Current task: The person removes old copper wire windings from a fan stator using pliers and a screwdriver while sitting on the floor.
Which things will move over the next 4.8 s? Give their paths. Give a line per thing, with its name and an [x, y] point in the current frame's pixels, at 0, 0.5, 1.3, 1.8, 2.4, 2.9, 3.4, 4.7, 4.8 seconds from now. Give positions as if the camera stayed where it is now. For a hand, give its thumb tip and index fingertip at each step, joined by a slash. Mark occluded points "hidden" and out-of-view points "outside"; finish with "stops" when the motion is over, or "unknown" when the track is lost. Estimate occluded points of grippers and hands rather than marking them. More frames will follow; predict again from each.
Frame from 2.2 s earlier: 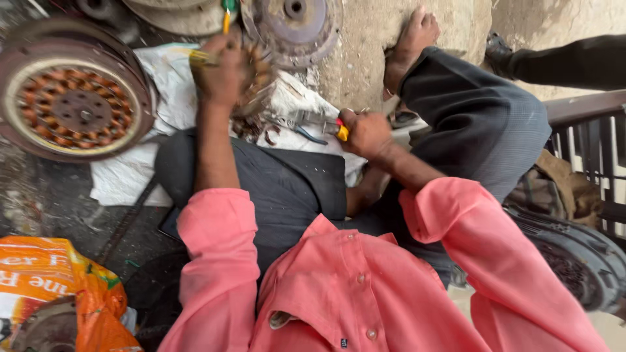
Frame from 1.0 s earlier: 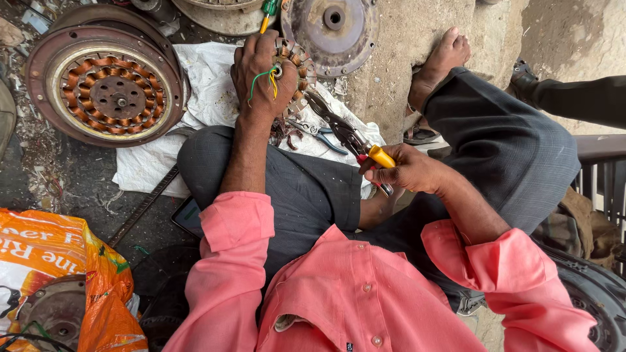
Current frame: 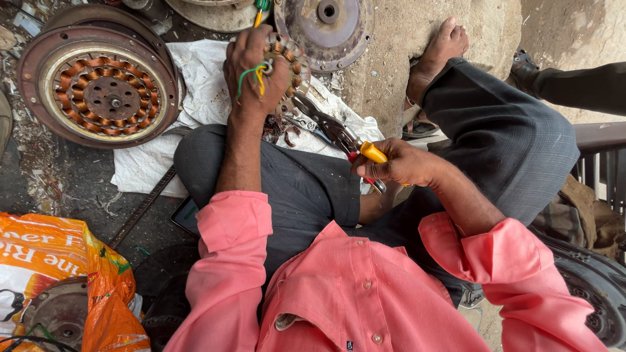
small slotted fan stator with shaft: [276, 69] [288, 69] [247, 60] [232, 54] [245, 78] [243, 116] [262, 68] [274, 65] [273, 66]
red and yellow handled snips: [347, 143] [359, 144] [345, 98] [330, 104] stops
blue handled needle-nose pliers: [315, 131] [315, 131] [315, 131] [318, 128] [338, 138] [296, 174] [308, 122] [314, 132] [312, 136]
left hand: [275, 55]/[264, 27] [285, 63]/[279, 24] [215, 43]/[224, 28] [204, 50]/[235, 27] [222, 63]/[256, 38] [235, 82]/[278, 67] [238, 57]/[231, 34] [249, 49]/[280, 49] [248, 48]/[280, 48]
right hand: [360, 173]/[357, 173] [351, 165]/[356, 153] [354, 119]/[364, 103] [326, 150]/[332, 137] [342, 150]/[341, 159] [308, 171]/[304, 190] [297, 134]/[304, 144] [318, 149]/[324, 147] [319, 152]/[325, 156]

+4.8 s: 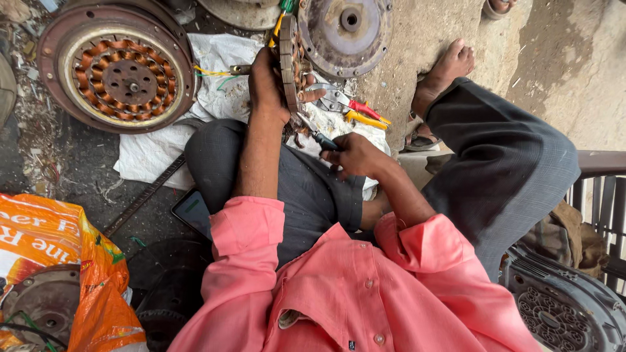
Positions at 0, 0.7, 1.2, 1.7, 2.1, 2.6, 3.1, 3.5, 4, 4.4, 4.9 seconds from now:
small slotted fan stator with shaft: [291, 66] [301, 86] [261, 61] [264, 71] [279, 86] [310, 98] [323, 98] [301, 88] [315, 86] [309, 86] [280, 70]
blue handled needle-nose pliers: [319, 138] [315, 134] [333, 137] [318, 132] [315, 150] [342, 149] [341, 149] [342, 136] [333, 132] [338, 129] [330, 139]
left hand: [268, 46]/[299, 49] [281, 58]/[310, 64] [234, 43]/[283, 36] [252, 45]/[292, 31] [278, 56]/[320, 46] [297, 79]/[344, 69] [311, 70]/[334, 49] [293, 57]/[287, 33] [299, 59]/[312, 46] [292, 54]/[309, 45] [266, 51]/[300, 43]
right hand: [325, 155]/[330, 159] [332, 165]/[316, 155] [340, 165]/[327, 162] [318, 148]/[326, 157] [351, 142]/[342, 171] [342, 168]/[335, 169] [349, 154]/[339, 181] [335, 140]/[349, 131] [330, 142]/[339, 140] [344, 143]/[351, 141] [332, 154]/[337, 168]

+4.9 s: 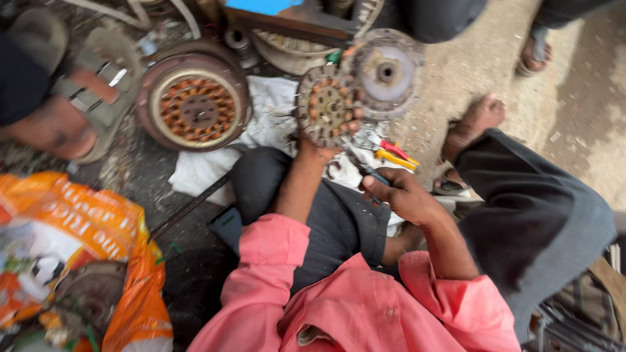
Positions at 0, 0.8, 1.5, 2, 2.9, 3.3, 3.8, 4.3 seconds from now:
small slotted fan stator with shaft: [327, 106] [359, 101] [346, 103] [328, 107] [352, 115] [383, 101] [381, 95] [333, 108]
blue handled needle-nose pliers: [365, 168] [366, 152] [364, 166] [381, 166] [367, 168] [391, 153] [378, 152] [382, 172]
left hand: [316, 90]/[346, 85] [345, 92]/[368, 81] [334, 94]/[347, 95] [319, 89]/[353, 89] [355, 113]/[355, 94] [375, 90]/[365, 70] [377, 81]/[384, 85] [317, 91]/[350, 85]
right hand: [367, 182]/[369, 196] [383, 168]/[382, 190] [370, 178]/[375, 174] [384, 179]/[376, 187] [372, 182]/[371, 191] [385, 165]/[385, 168] [383, 169]/[399, 168] [383, 185]/[377, 188]

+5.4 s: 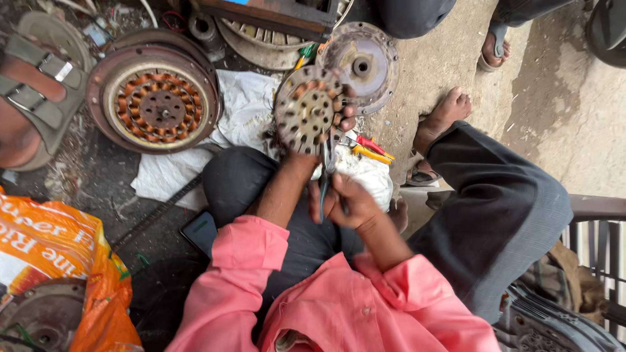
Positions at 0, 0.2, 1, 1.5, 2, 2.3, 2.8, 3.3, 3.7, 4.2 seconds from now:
small slotted fan stator with shaft: [309, 110] [323, 111] [328, 108] [325, 115] [297, 100] [306, 107] [331, 103] [315, 98] [293, 92] [288, 92]
blue handled needle-nose pliers: [327, 171] [349, 161] [333, 159] [339, 152] [352, 159] [336, 155] [347, 153] [336, 149] [352, 167] [351, 159]
left hand: [300, 89]/[340, 80] [308, 90]/[345, 81] [309, 94]/[313, 74] [315, 87]/[331, 96] [294, 77]/[326, 75] [305, 89]/[345, 90] [321, 93]/[321, 70] [301, 77]/[315, 68] [281, 71]/[309, 75] [273, 74]/[308, 70]
right hand: [336, 179]/[328, 199] [338, 178]/[335, 190] [322, 171]/[328, 175] [349, 171]/[350, 163] [355, 174]/[356, 184] [338, 173]/[337, 193] [342, 174]/[345, 185] [346, 166]/[351, 163] [357, 181]/[363, 181] [345, 176]/[345, 183]

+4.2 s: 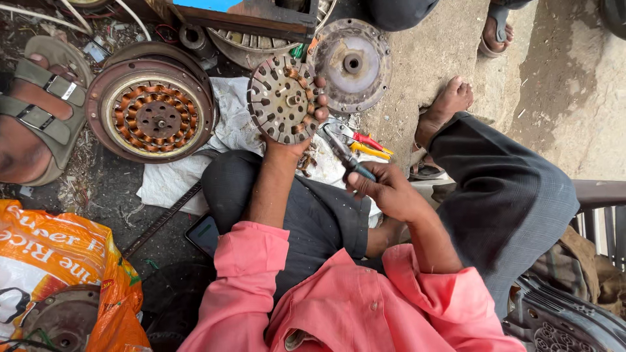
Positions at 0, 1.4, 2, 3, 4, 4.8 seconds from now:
small slotted fan stator with shaft: [285, 100] [325, 109] [305, 109] [299, 92] [322, 109] [287, 104]
blue handled needle-nose pliers: [351, 161] [354, 158] [336, 155] [312, 143] [335, 147] [333, 158]
left hand: [270, 83]/[303, 77] [311, 86]/[327, 85] [304, 90]/[334, 89] [278, 85]/[277, 75] [308, 86]/[321, 81] [283, 84]/[312, 72]
right hand: [345, 178]/[347, 185] [358, 174]/[368, 174] [335, 170]/[337, 188] [307, 148]/[312, 153] [346, 165]/[347, 158] [337, 174]/[340, 180]

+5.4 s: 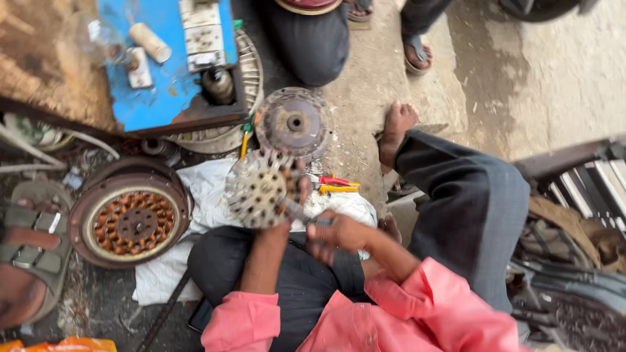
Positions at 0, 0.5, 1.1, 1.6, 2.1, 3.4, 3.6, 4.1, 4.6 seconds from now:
small slotted fan stator with shaft: [264, 190] [276, 184] [270, 183] [225, 182] [215, 179] [251, 177] [258, 190] [279, 190] [283, 174]
blue handled needle-nose pliers: [305, 217] [305, 212] [299, 213] [317, 213] [306, 210] [297, 210] [290, 232] [315, 226] [309, 206]
left hand: [264, 174]/[292, 163] [260, 168]/[270, 147] [258, 165]/[264, 153] [219, 169]/[238, 154] [199, 175]/[226, 152] [246, 168]/[268, 151] [250, 169]/[274, 154] [273, 173]/[304, 162] [265, 162]/[268, 140]
right hand: [310, 240]/[317, 256] [307, 227]/[311, 233] [310, 220]/[313, 217] [322, 228]/[331, 226] [313, 225]/[322, 220] [299, 229]/[311, 238] [297, 235]/[307, 254] [315, 242]/[318, 253] [316, 223]/[317, 229]

